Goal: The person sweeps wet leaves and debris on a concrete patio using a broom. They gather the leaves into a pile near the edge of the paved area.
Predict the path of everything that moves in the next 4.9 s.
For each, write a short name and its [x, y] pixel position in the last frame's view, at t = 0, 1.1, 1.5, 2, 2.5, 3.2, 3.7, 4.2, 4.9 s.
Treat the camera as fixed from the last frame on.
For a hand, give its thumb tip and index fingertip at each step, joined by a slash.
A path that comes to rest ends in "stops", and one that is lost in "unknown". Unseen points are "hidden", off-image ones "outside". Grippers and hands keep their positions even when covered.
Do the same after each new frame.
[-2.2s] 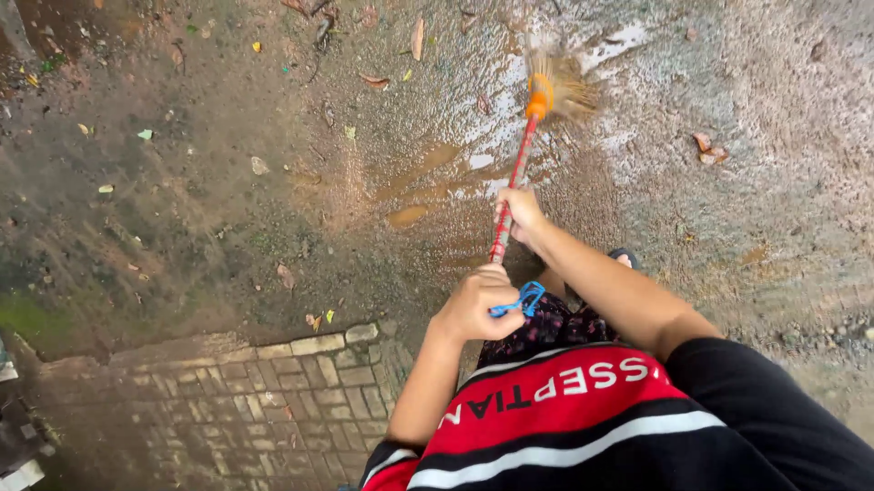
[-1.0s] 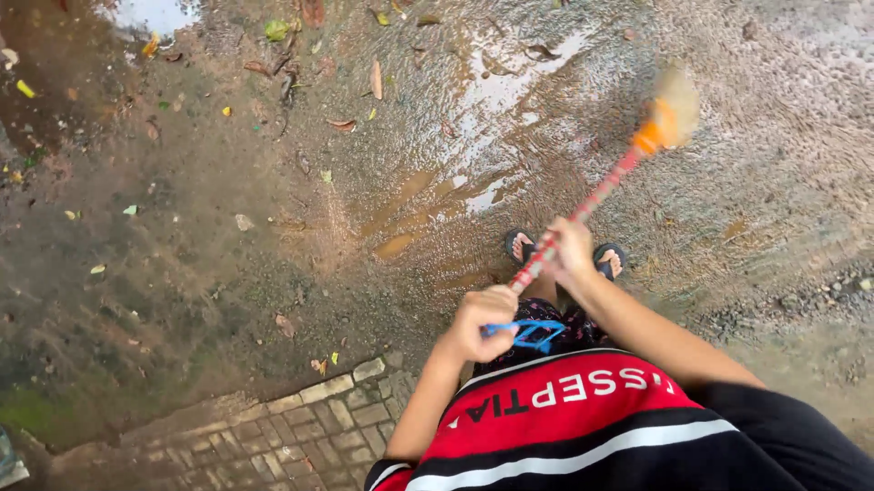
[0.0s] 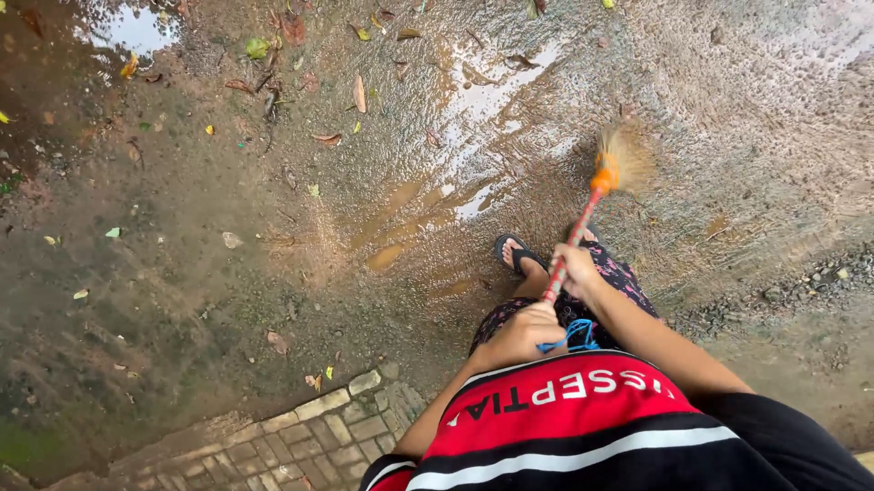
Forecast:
straw broom with red handle and orange collar: [587, 215] [646, 155] [572, 147] [600, 202] [612, 160] [524, 110] [519, 97] [577, 89] [674, 51]
left hand: [572, 345]/[551, 347] [596, 319]/[605, 319] [577, 336]/[580, 331] [586, 335]/[586, 332] [585, 339]/[574, 339] [583, 291]/[577, 296] [607, 263]/[592, 268] [642, 215]/[623, 223] [714, 180]/[685, 190]
right hand: [551, 254]/[554, 251] [592, 226]/[594, 221] [548, 224]/[553, 207] [565, 260]/[565, 260] [569, 230]/[570, 229] [519, 199]/[520, 191] [521, 176]/[520, 175] [562, 154]/[566, 147] [629, 131]/[631, 127]

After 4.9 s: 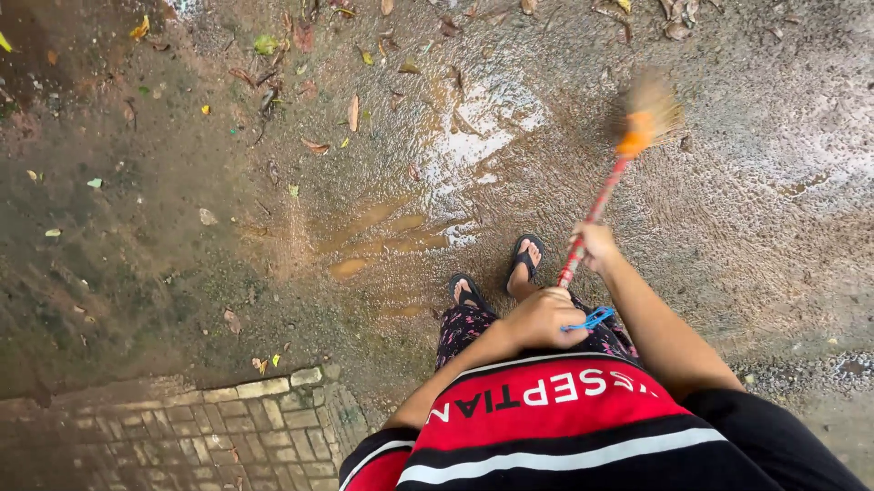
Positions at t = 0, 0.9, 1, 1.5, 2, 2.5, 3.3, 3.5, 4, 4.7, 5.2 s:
straw broom with red handle and orange collar: [609, 187] [593, 133] [583, 102] [655, 28] outside outside outside outside outside outside outside
left hand: [591, 327]/[568, 327] [608, 277]/[590, 283] [618, 268]/[594, 273] [687, 104]/[649, 118] outside [716, 61]/[708, 60] [784, 19]/[774, 24] [721, 52]/[705, 63] [753, 20]/[734, 32] [739, 19]/[723, 31] [687, 15]/[674, 30]
right hand: [572, 230]/[576, 226] [567, 186]/[567, 181] [561, 167]/[560, 169] [612, 98]/[612, 102] [746, 93]/[734, 83] [760, 72]/[753, 58] outside outside outside outside outside

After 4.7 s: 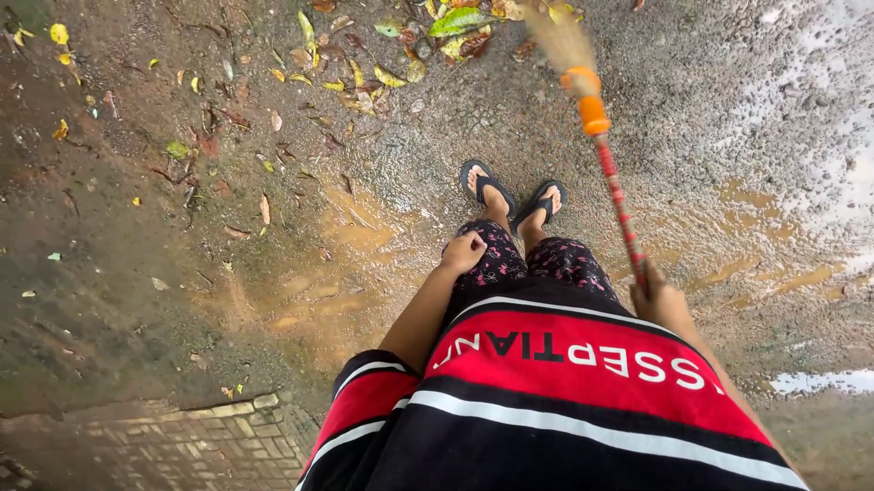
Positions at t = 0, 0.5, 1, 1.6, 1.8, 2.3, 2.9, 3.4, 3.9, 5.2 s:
straw broom with red handle and orange collar: [609, 166] [511, 140] [517, 122] [602, 39] [526, 52] outside outside [343, 37] [403, 11] outside
pile of wet yellow and brown leaves: [430, 34] [404, 14] [386, 16] [359, 5] outside outside outside outside [292, 56] [292, 56]
left hand: [486, 246]/[482, 246] [453, 239]/[450, 241] [435, 243]/[433, 245] [444, 229]/[441, 231] [441, 224]/[437, 227] [507, 146]/[503, 147] [467, 155]/[465, 160] [438, 178]/[437, 183] [424, 186]/[425, 192] [467, 76]/[465, 81]
right hand: [627, 288]/[640, 261] [556, 246]/[562, 218] [537, 196]/[541, 175] [599, 125]/[617, 98] [554, 132]/[563, 116] [643, 51]/[654, 14] [605, 32]/[599, 6] [415, 65]/[411, 50] [449, 72]/[449, 58] outside

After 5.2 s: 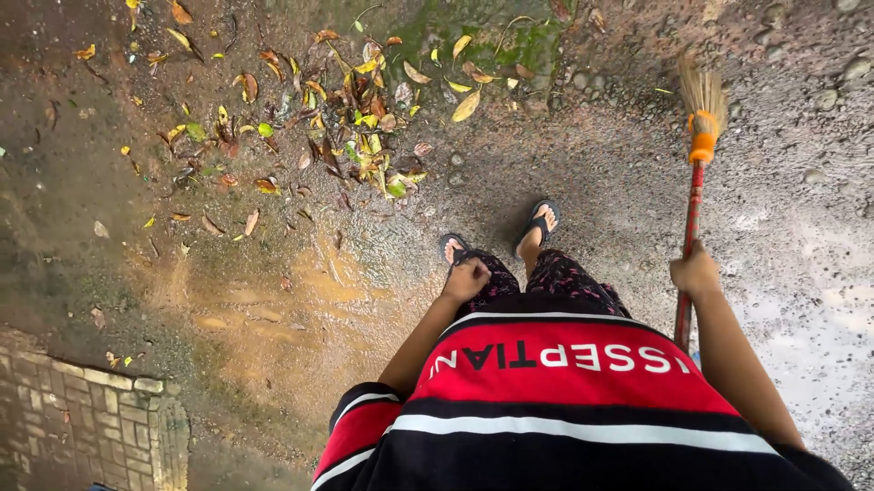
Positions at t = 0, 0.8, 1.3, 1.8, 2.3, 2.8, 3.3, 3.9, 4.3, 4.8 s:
straw broom with red handle and orange collar: [695, 195] [650, 137] [678, 92] [578, 158] [557, 88] [522, 70] [610, 45] outside outside outside
left hand: [491, 272]/[487, 270] [496, 276]/[489, 270] [492, 286]/[484, 282] [492, 271]/[483, 266] [466, 262]/[456, 257] [421, 234]/[412, 225] [428, 220]/[417, 213] [479, 182]/[466, 172] [487, 182]/[473, 176] [500, 157]/[485, 143]
right hand: [676, 263]/[694, 240] [656, 203]/[661, 177] [676, 145]/[683, 131] [604, 219]/[603, 198] [581, 182]/[590, 150] [560, 164]/[567, 133] [636, 123]/[646, 100] [675, 47]/[680, 30] [656, 11]/outside [684, 34]/[682, 16]

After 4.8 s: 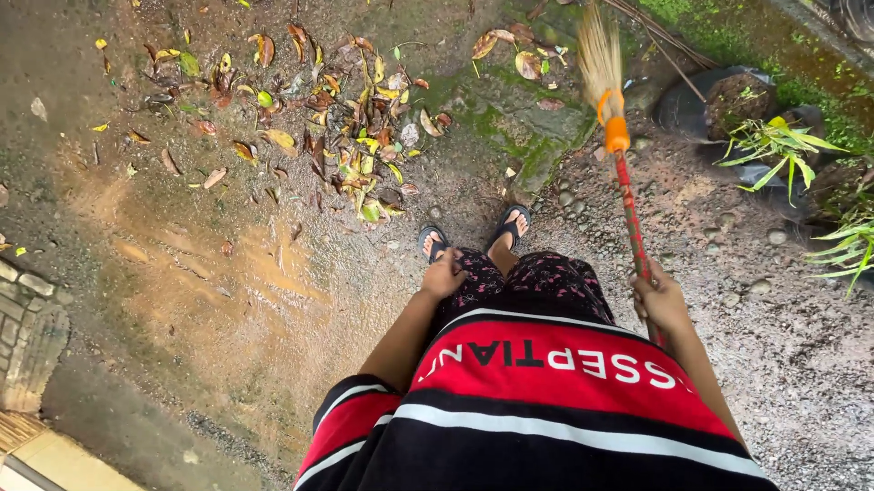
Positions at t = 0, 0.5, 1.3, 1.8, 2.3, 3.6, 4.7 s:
straw broom with red handle and orange collar: [625, 184] [591, 139] [491, 112] [459, 49] [437, 7] [364, 203] [371, 228]
left hand: [467, 275]/[460, 257] [652, 330]/[617, 311] [549, 205]/[530, 210] [483, 113]/[473, 121] [451, 70]/[438, 87] [415, 152]/[434, 168] [418, 226]/[448, 245]
right hand: [637, 280]/[644, 259] [583, 179]/[588, 172] [502, 147]/[506, 146] [480, 90]/[482, 96] [460, 57]/[465, 60] [421, 213]/[426, 209] [430, 231]/[436, 225]

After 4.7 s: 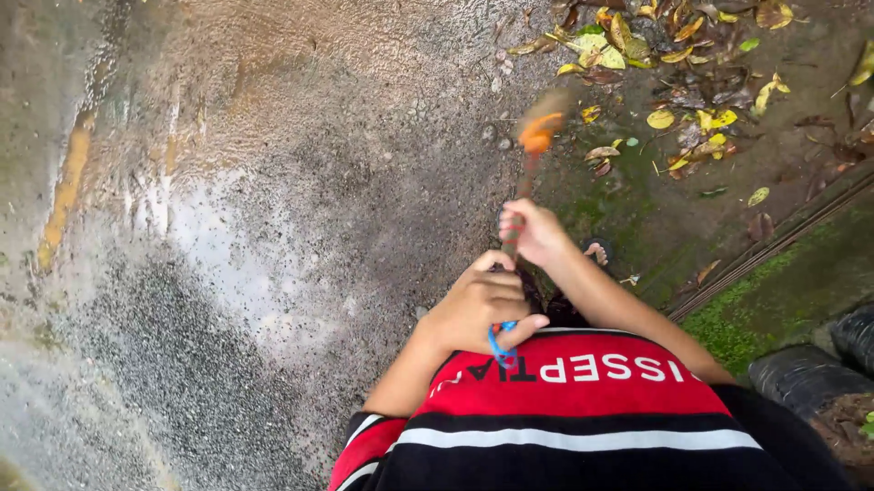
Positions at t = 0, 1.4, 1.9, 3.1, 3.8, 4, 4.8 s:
straw broom with red handle and orange collar: [527, 177] [545, 290] [584, 272] [683, 291] [588, 277] [493, 263] [450, 191]
left hand: [546, 317]/[519, 325] [588, 408]/[569, 420] [586, 378]/[572, 395] [655, 396]/[629, 406] [590, 422]/[564, 437] [580, 390]/[558, 399] [485, 279]/[469, 295]
right hand: [503, 205]/[508, 209] [521, 298]/[526, 299] [555, 270]/[559, 273] [636, 278]/[646, 284] [561, 276]/[571, 278] [503, 273]/[511, 272] [467, 202]/[475, 207]

